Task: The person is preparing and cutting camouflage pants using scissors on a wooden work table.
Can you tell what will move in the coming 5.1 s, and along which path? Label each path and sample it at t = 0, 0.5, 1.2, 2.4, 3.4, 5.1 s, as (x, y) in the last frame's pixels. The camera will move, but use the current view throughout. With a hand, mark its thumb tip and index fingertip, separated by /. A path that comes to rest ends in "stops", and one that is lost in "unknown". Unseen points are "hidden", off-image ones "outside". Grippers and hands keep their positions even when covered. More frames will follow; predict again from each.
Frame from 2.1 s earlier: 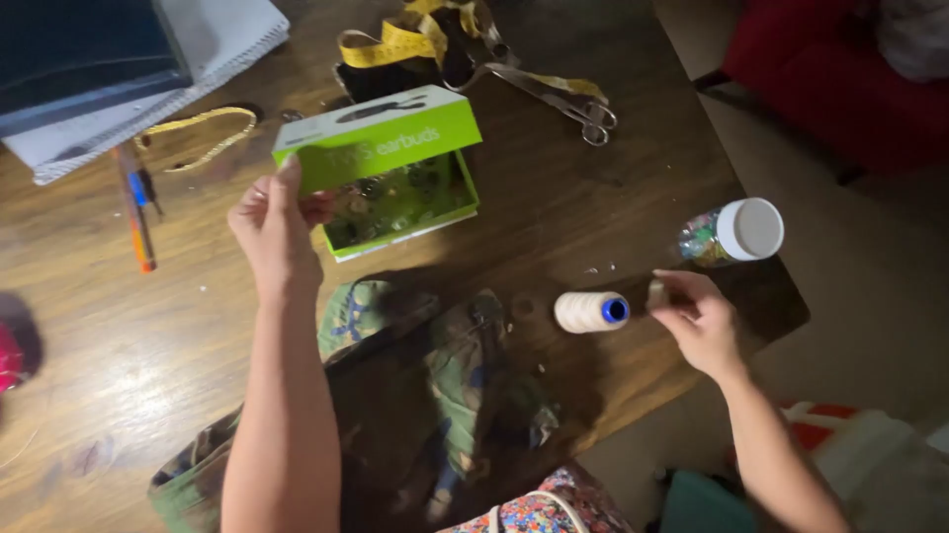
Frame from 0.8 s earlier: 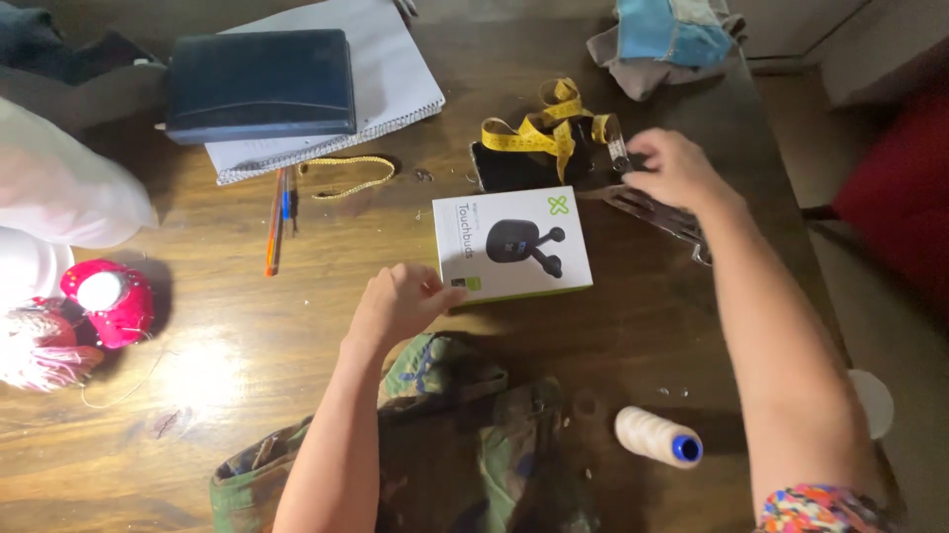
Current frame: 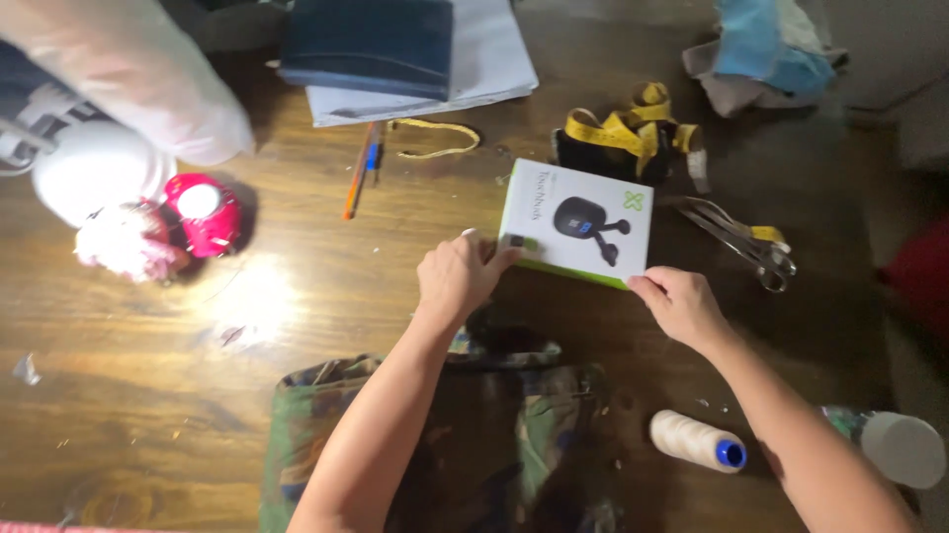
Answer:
green and white earbuds box: (575, 224) (584, 211) (583, 214) (564, 228) (812, 177) (801, 182)
camouflage pants: (445, 444) (445, 444) (445, 444) (445, 444) (438, 394) (410, 425)
clear jar with white lid: (885, 444) (885, 444) (885, 444) (885, 444) (885, 444) (853, 501)
orange and blue pens: (363, 167) (363, 167) (335, 152) hidden hidden hidden
left hand: (520, 252)/(483, 269) (481, 187)/(493, 152) (318, 179)/(311, 177) (531, 232)/(488, 230) (626, 420)/(619, 383) (779, 433)/(767, 457)
right hand: (629, 276)/(649, 302) (675, 212)/(616, 202) (679, 156)/(647, 176) (622, 238)/(639, 251) (870, 195)/(868, 196) (822, 519)/(848, 469)

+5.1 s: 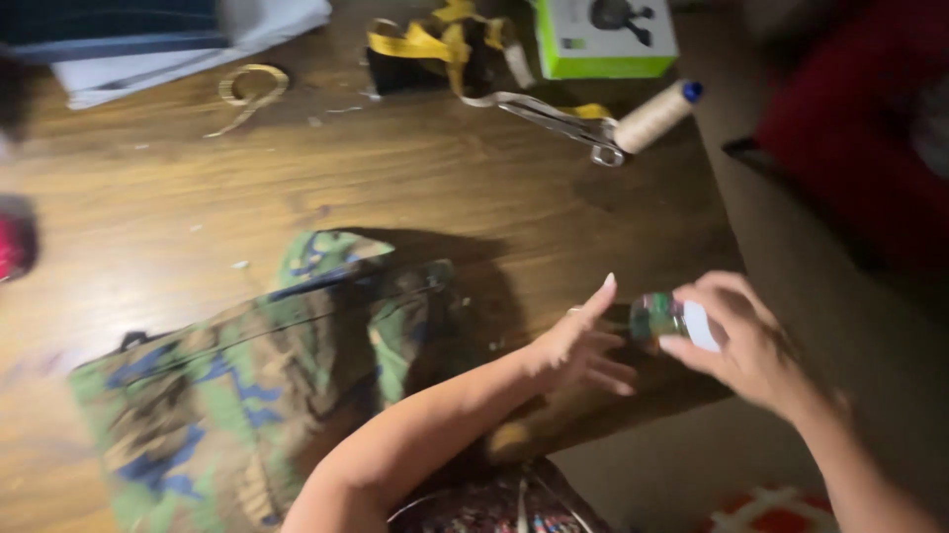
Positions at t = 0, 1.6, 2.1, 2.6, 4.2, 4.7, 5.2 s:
camouflage pants: (274, 392) hidden hidden (316, 387) (384, 382) (264, 427) (288, 418)

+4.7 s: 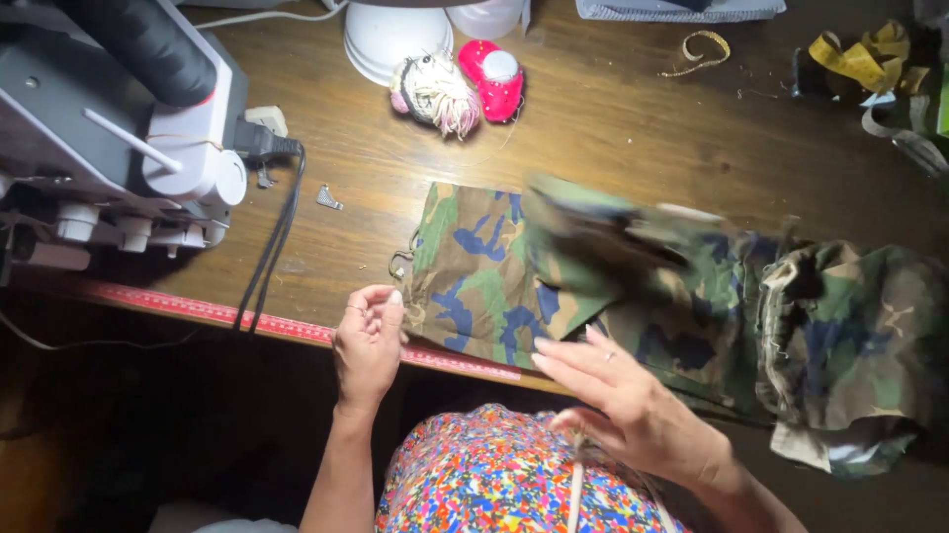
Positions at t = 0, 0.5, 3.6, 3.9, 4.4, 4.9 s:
camouflage pants: (660, 303) (669, 306) (679, 313) (627, 324) (620, 319) (643, 312)
left hand: (395, 300)/(391, 294) (588, 316)/(574, 241) (496, 269)/(497, 164) (476, 267)/(451, 214) (529, 240)/(498, 190) (652, 232)/(642, 229)
right hand: (583, 398)/(562, 359) (569, 397)/(568, 351) outside (930, 314)/(915, 299) (883, 304)/(881, 284) (686, 245)/(678, 238)

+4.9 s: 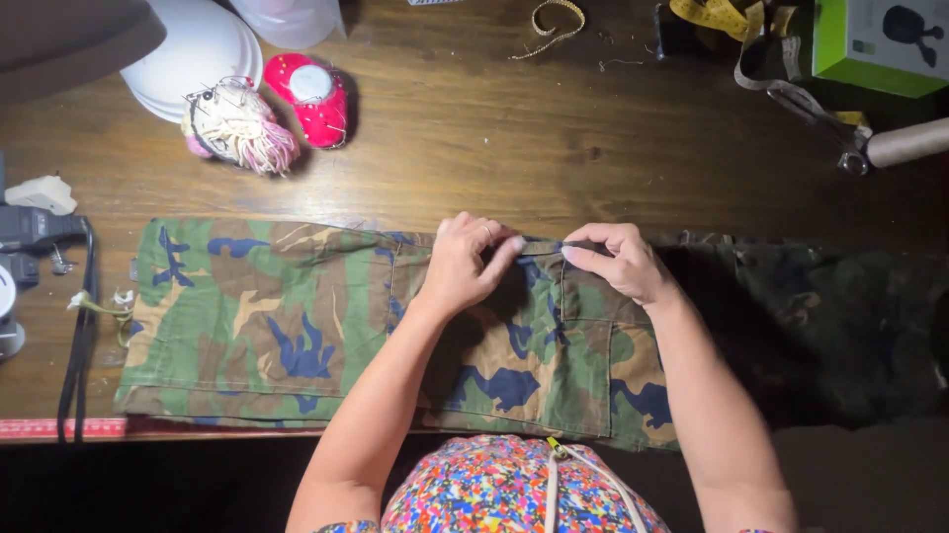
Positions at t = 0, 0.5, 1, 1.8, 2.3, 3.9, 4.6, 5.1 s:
camouflage pants: (526, 333) (515, 328) (512, 332) (509, 325) (518, 328) (620, 325) (606, 326) (587, 333)
left hand: (522, 247)/(513, 243) (509, 240)/(511, 226) (513, 256)/(510, 253) (528, 231)/(521, 227) (544, 257)/(548, 239) (467, 302)/(490, 265) (491, 273)/(471, 235) (389, 293)/(344, 266)
right hand: (562, 252)/(556, 244) (571, 257)/(575, 239) (574, 252)/(577, 239) (571, 243)/(586, 236) (578, 260)/(604, 216) (905, 325)/(910, 332) (903, 241)/(895, 241) (858, 253)/(879, 239)

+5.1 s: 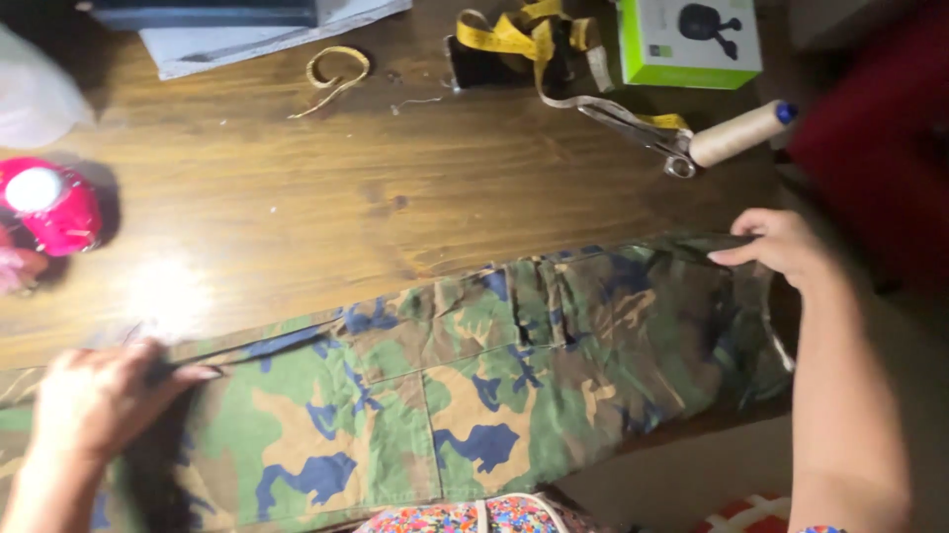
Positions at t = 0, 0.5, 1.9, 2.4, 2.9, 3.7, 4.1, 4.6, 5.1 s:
camouflage pants: (430, 392) (343, 410) (322, 420) (324, 412) (320, 428) (348, 394) (347, 405) (359, 404) (359, 401)
metal scissors: (645, 138) (618, 123) hidden hidden (614, 302) outside outside outside outside
left hand: (210, 380)/(149, 362) (261, 382)/(250, 337) (354, 511)/(339, 497) (340, 503)/(329, 494) (305, 518)/(307, 510) (324, 509)/(345, 456) (317, 500)/(342, 460) (330, 490)/(345, 459) (343, 484)/(345, 458)
right hand: (713, 260)/(732, 243) (655, 165)/(657, 131) unknown

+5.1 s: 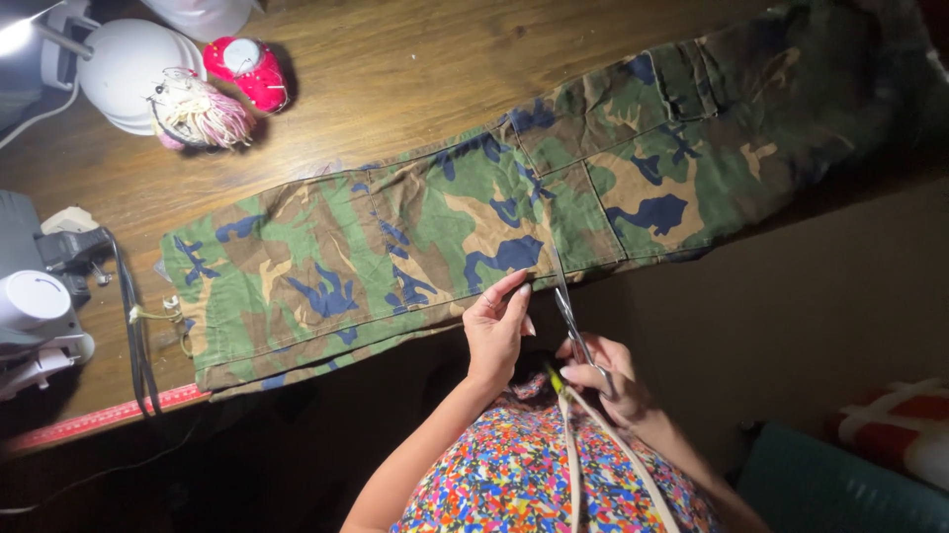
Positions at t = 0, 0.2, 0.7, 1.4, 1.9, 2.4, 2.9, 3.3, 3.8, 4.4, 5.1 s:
metal scissors: (574, 326) (565, 313) (566, 317) (566, 311) (570, 310) (568, 309) (569, 316) (568, 312) (566, 307) (567, 307) (558, 286)
left hand: (526, 289)/(521, 270) (529, 288)/(523, 269) (529, 311)/(529, 305) (529, 281)/(533, 283) (533, 280)/(533, 287) (532, 277)/(534, 288) (537, 280)/(535, 293) (536, 286)/(535, 295) (538, 282)/(535, 293) (539, 285)/(538, 288) (531, 279)/(540, 265)
right hand: (560, 383)/(551, 358) (551, 349)/(550, 333) (553, 347)/(554, 342) (563, 337)/(552, 339) (568, 340)/(555, 338) (564, 339)/(556, 338) (560, 348)/(563, 352) (557, 344)/(559, 341) (554, 342)/(561, 346) (553, 343)/(564, 349) (545, 321)/(552, 321)

